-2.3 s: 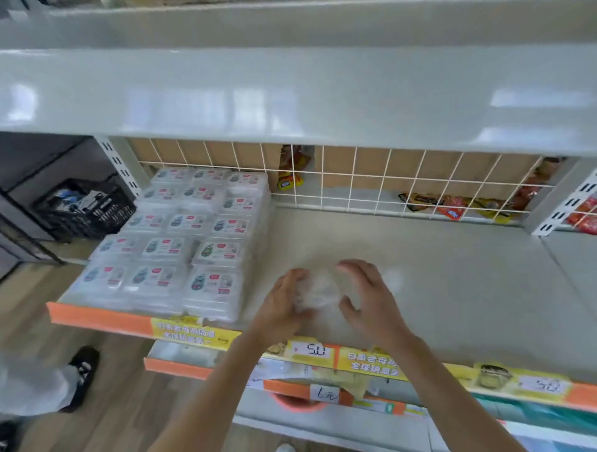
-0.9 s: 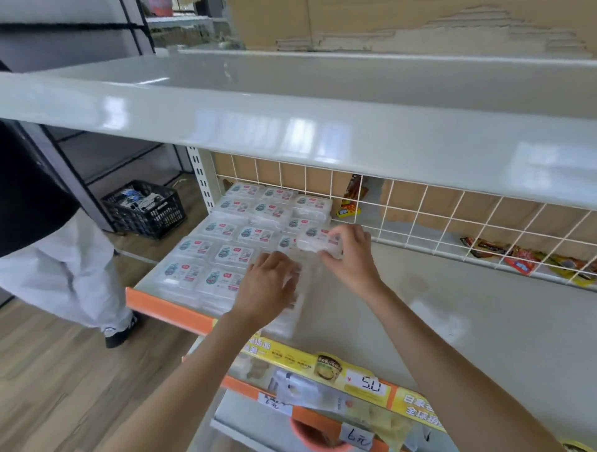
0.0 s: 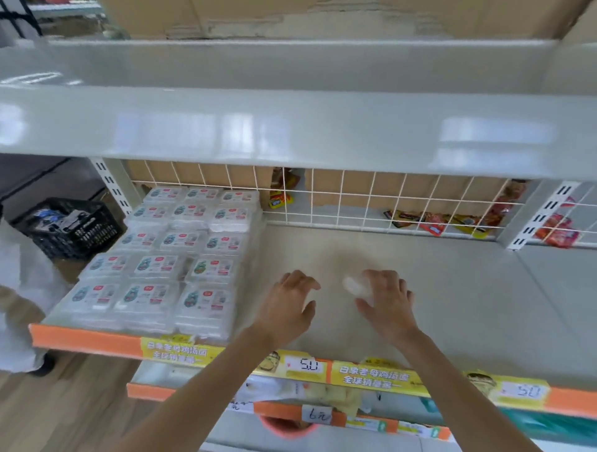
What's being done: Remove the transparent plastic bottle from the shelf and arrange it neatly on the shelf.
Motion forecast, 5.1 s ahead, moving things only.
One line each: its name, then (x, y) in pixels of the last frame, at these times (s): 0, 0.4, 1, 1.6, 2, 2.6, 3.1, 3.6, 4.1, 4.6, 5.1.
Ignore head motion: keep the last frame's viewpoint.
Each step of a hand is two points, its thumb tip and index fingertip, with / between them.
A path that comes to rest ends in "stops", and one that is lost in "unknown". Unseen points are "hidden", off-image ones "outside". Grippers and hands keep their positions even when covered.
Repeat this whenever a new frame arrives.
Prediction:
clear plastic box with label: (359, 287) (324, 303) (286, 286) (148, 236) (142, 234) stops
left hand: (312, 299)/(319, 282) (318, 327)/(312, 281) (292, 306)/(279, 265) (147, 248)/(140, 218) (195, 260)/(204, 247) (483, 406)/(476, 382) outside outside outside outside outside
right hand: (358, 295)/(363, 270) (346, 300)/(350, 286) (317, 313)/(318, 317) (203, 276)/(209, 276) (229, 286)/(230, 279) outside/(510, 431) outside outside outside outside outside

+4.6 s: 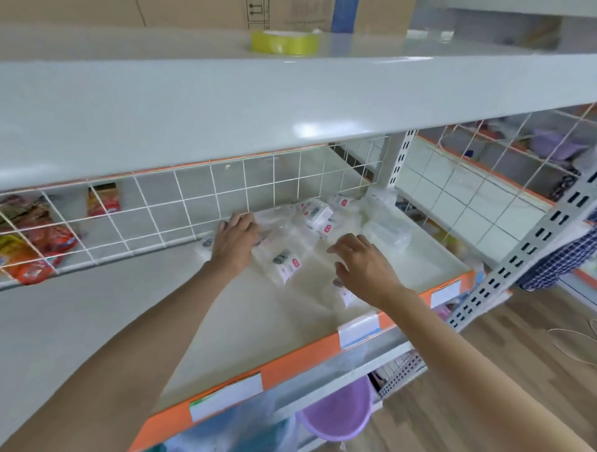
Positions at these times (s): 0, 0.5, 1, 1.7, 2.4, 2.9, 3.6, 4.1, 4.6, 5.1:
clear plastic box with label: (213, 245) (219, 252) (151, 333) outside hidden outside outside outside hidden hidden
clear plastic box with label: (314, 212) (314, 210) (195, 308) outside hidden outside outside outside outside outside
left hand: (245, 245)/(254, 230) (251, 269)/(251, 253) (146, 366)/(138, 341) outside unknown
right hand: (341, 265)/(332, 250) (318, 219)/(311, 201) (210, 316)/(207, 297) outside unknown

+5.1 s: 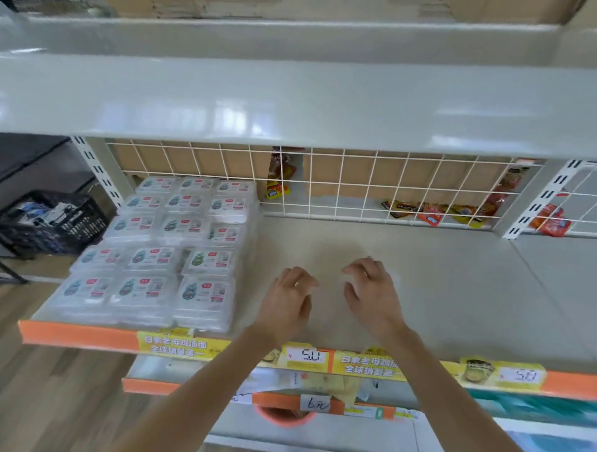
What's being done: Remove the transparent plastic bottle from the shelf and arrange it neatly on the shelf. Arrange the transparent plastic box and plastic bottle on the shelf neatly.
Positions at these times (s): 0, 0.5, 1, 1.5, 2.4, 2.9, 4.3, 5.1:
clear plastic box with label: (373, 278) (319, 281) (309, 272) (229, 226) stops
left hand: (303, 299)/(317, 288) (327, 303)/(305, 271) (303, 283)/(310, 247) (230, 244)/(235, 206) (443, 322)/(446, 305) outside outside outside
right hand: (350, 288)/(346, 276) (327, 297)/(317, 295) (327, 292)/(321, 266) (312, 305)/(305, 300) (510, 388)/(486, 368) outside outside outside

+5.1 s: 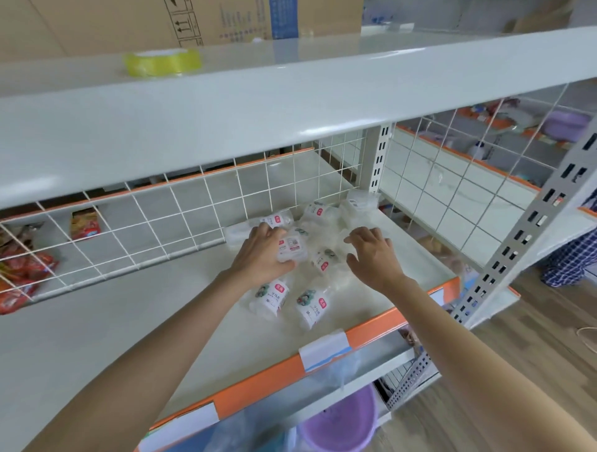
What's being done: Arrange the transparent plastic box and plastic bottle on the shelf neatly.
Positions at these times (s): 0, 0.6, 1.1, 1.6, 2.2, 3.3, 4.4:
clear plastic box with label: (290, 247) (269, 251) (95, 378) outside hidden outside hidden
clear plastic box with label: (353, 244) (334, 240) (145, 344) outside hidden outside hidden
left hand: (297, 261)/(287, 227) (275, 265)/(266, 231) (107, 395)/(75, 358) outside unknown
right hand: (349, 250)/(345, 235) (340, 256)/(335, 229) (165, 351)/(147, 325) outside unknown

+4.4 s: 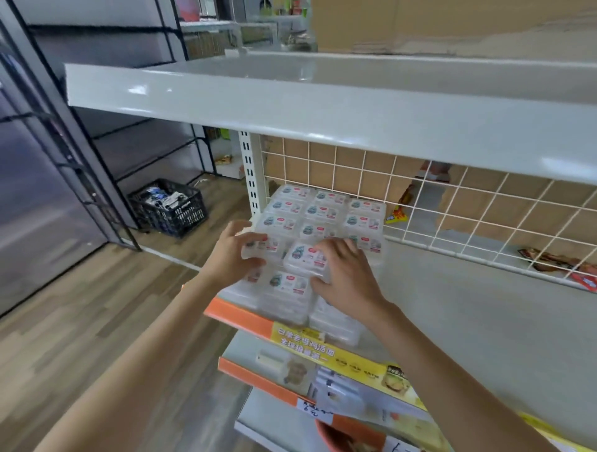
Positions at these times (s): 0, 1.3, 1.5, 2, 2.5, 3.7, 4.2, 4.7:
left hand: (261, 263)/(263, 235) outside outside outside outside outside unknown
right hand: (313, 275)/(315, 247) outside outside unknown

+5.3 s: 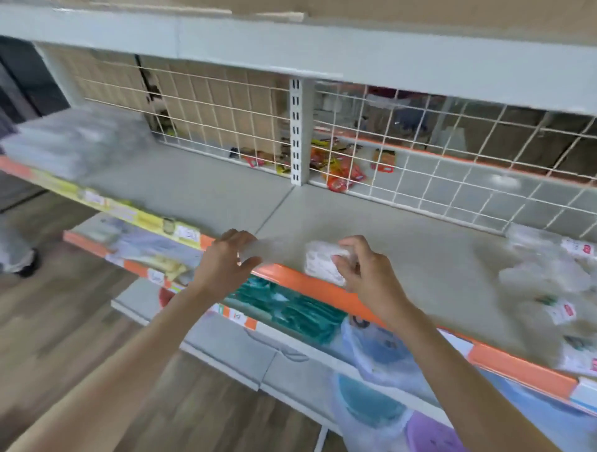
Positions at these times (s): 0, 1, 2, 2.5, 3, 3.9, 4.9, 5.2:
clear plastic box with label: (261, 252) (78, 184) (125, 175) (77, 141) (73, 136) stops
clear plastic box with label: (327, 262) (137, 186) (167, 189) (167, 189) (167, 189) (51, 135) (18, 135) (18, 135)
left hand: (257, 257)/(253, 243) (81, 190)/(80, 181) (118, 184)/(124, 166) (42, 135)/(57, 135) (72, 137)/(92, 142) (32, 141)/(41, 118) (19, 137)/(36, 132) (49, 152)/(66, 150)
right hand: (334, 256)/(339, 244) (129, 191)/(140, 183) (125, 185)/(132, 164) (70, 149)/(77, 134) (110, 169)/(118, 161) (73, 150)/(74, 139) (58, 157)/(63, 142) (70, 171)/(83, 159)

